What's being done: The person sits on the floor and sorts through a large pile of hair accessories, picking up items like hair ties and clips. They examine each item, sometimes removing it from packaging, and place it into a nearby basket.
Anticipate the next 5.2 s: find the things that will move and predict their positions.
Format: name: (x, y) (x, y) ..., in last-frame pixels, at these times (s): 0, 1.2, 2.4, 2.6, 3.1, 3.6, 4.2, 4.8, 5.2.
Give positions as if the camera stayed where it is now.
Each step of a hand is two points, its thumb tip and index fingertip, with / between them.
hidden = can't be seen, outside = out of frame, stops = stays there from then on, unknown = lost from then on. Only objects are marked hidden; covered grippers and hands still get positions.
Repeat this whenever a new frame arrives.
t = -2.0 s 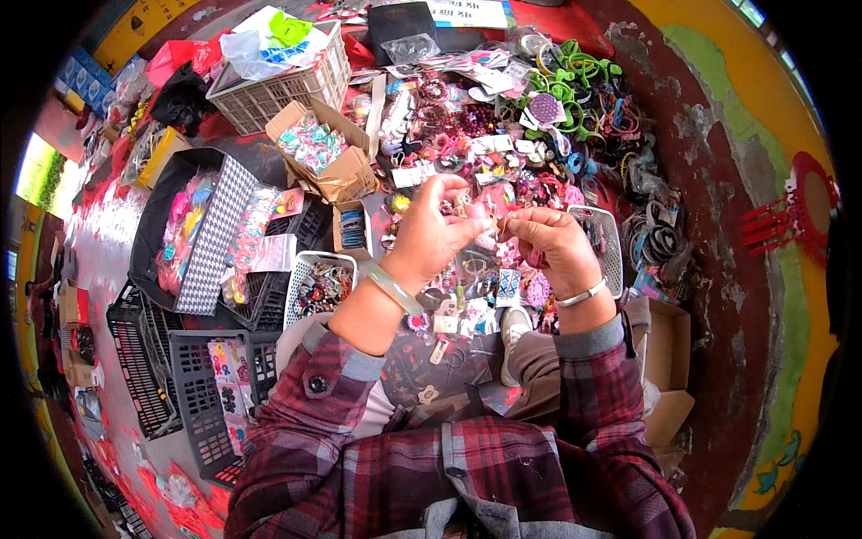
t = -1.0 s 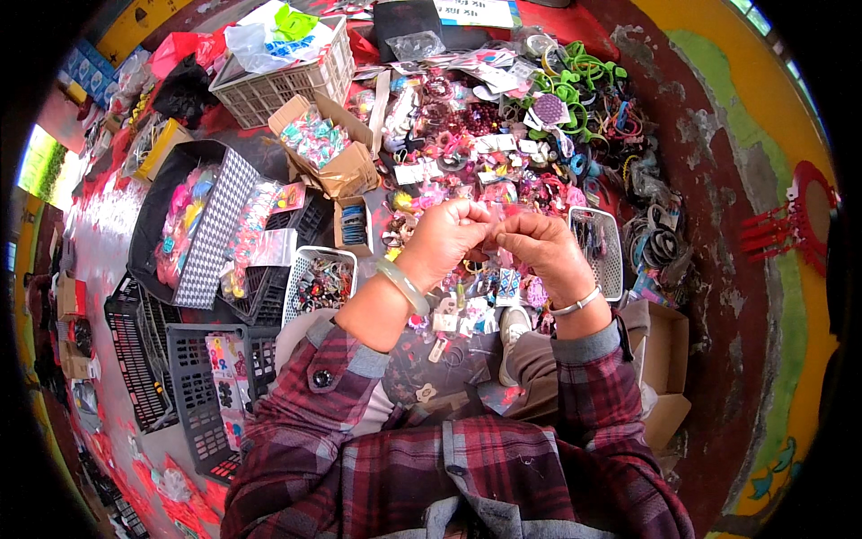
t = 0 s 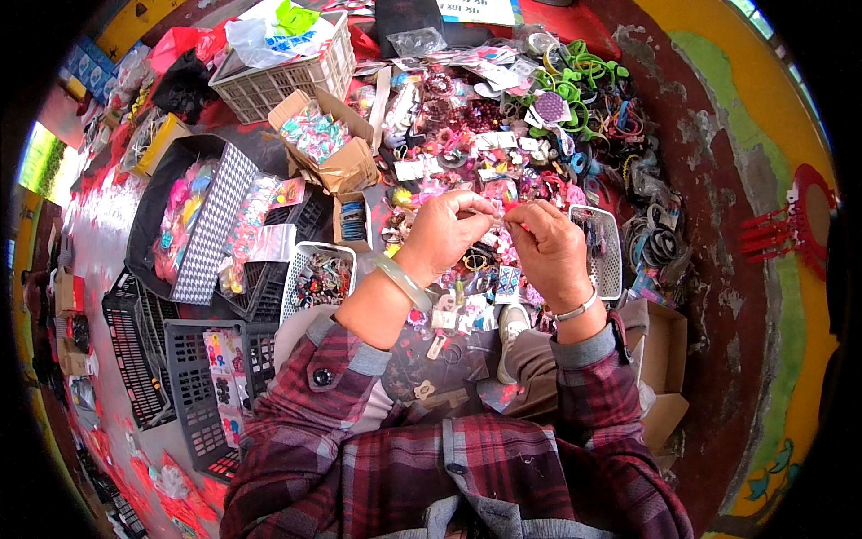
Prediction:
small clear plastic bag: (500, 221) (506, 219) (519, 210) (507, 218) (511, 223) (499, 229) (497, 235) (494, 237) (493, 225)
left hand: (488, 218)/(492, 217) (489, 224)/(497, 219) (508, 245)/(513, 198) (503, 238)/(502, 194) (498, 221)/(507, 220) (487, 222)/(493, 225) (481, 241)/(485, 234) (478, 264)/(474, 257) (472, 246)/(464, 239)
right hand: (515, 224)/(514, 216) (523, 225)/(522, 218) (549, 208)/(543, 207) (538, 239)/(529, 233) (530, 228)/(526, 219) (513, 232)/(511, 224) (516, 243)/(515, 237) (516, 237)/(514, 237) (522, 230)/(515, 208)

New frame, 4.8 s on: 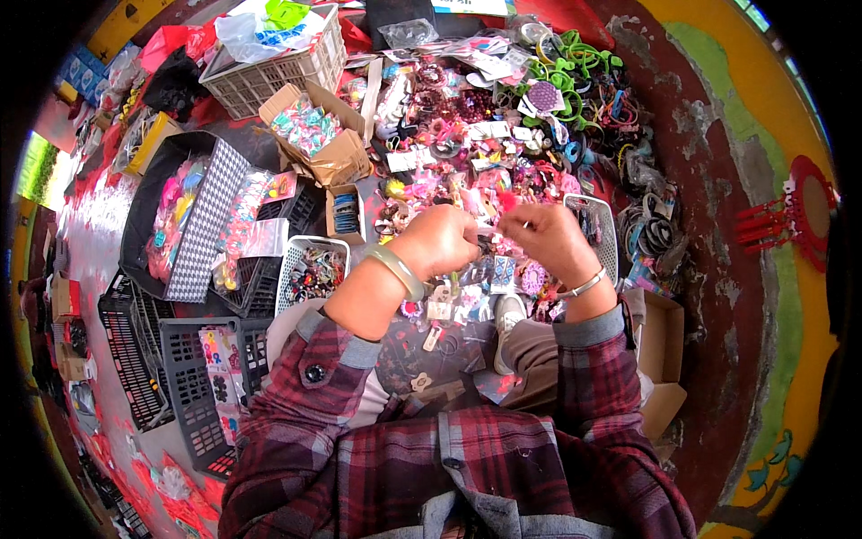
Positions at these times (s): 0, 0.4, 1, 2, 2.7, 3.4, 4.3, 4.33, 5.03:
small clear plastic bag: (488, 226) (485, 214) (472, 209) (483, 197) (499, 199) (514, 183) (503, 201) (503, 201) (499, 190)
left hand: (471, 254)/(467, 247) (465, 236)/(457, 229) (471, 239)/(473, 232) (466, 204)/(461, 214) (470, 199)/(469, 204) (487, 219)/(472, 135) (486, 193)/(502, 197) (485, 193)/(501, 197) (492, 213)/(497, 208)
right hand: (509, 226)/(507, 226) (516, 219)/(508, 197) (498, 229)/(490, 215) (515, 222)/(510, 221) (526, 218)/(517, 212) (556, 203)/(539, 200) (536, 189)/(520, 195) (536, 188)/(521, 195) (512, 201)/(501, 193)

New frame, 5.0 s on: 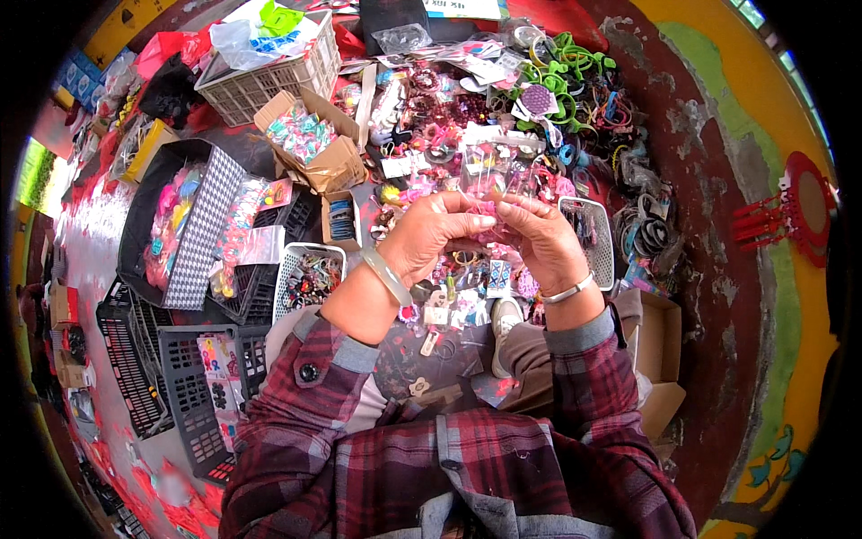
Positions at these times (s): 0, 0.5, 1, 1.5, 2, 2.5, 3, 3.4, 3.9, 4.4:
small clear plastic bag: (493, 195) (483, 191) (475, 198) (478, 206) (482, 213) (480, 208) (478, 206) (489, 207) (481, 223) (496, 226)
left hand: (486, 218)/(491, 213) (485, 220)/(491, 214) (485, 222)/(488, 216) (492, 232)/(502, 224) (488, 227)/(493, 222) (455, 182)/(470, 180) (449, 182)/(468, 185) (478, 212)/(501, 207) (481, 214)/(498, 212) (484, 215)/(494, 207)
right hand: (506, 206)/(495, 198) (506, 206)/(499, 200) (512, 211)/(506, 197) (503, 214)/(507, 217) (506, 213)/(507, 215) (505, 212)/(504, 215) (514, 196)/(514, 189) (492, 208)/(489, 198) (493, 217)/(493, 206) (544, 180)/(539, 179)

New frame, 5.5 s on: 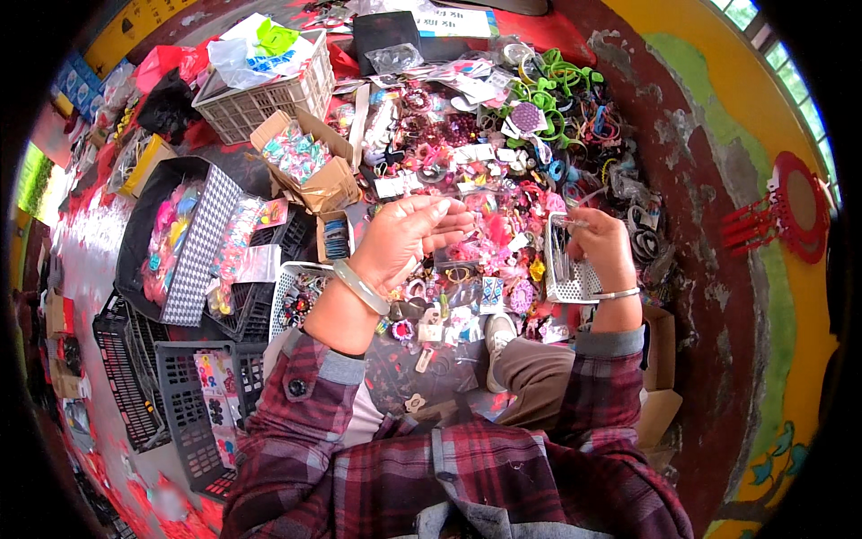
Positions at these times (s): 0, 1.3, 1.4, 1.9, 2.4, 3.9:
small clear plastic bag: (471, 236) (490, 251) stops
pink hair accessory: (474, 245) (492, 258) stops
left hand: (440, 200)/(459, 207) (453, 221)/(474, 214) (453, 224)/(474, 217) (443, 212)/(474, 199) (462, 216)/(472, 210) (466, 222)/(478, 229)
right hand: (567, 234)/(571, 205) (527, 223)/(517, 224) (526, 225)/(515, 226) (533, 224)/(521, 223) (526, 234)/(508, 230) (516, 238)/(521, 237)

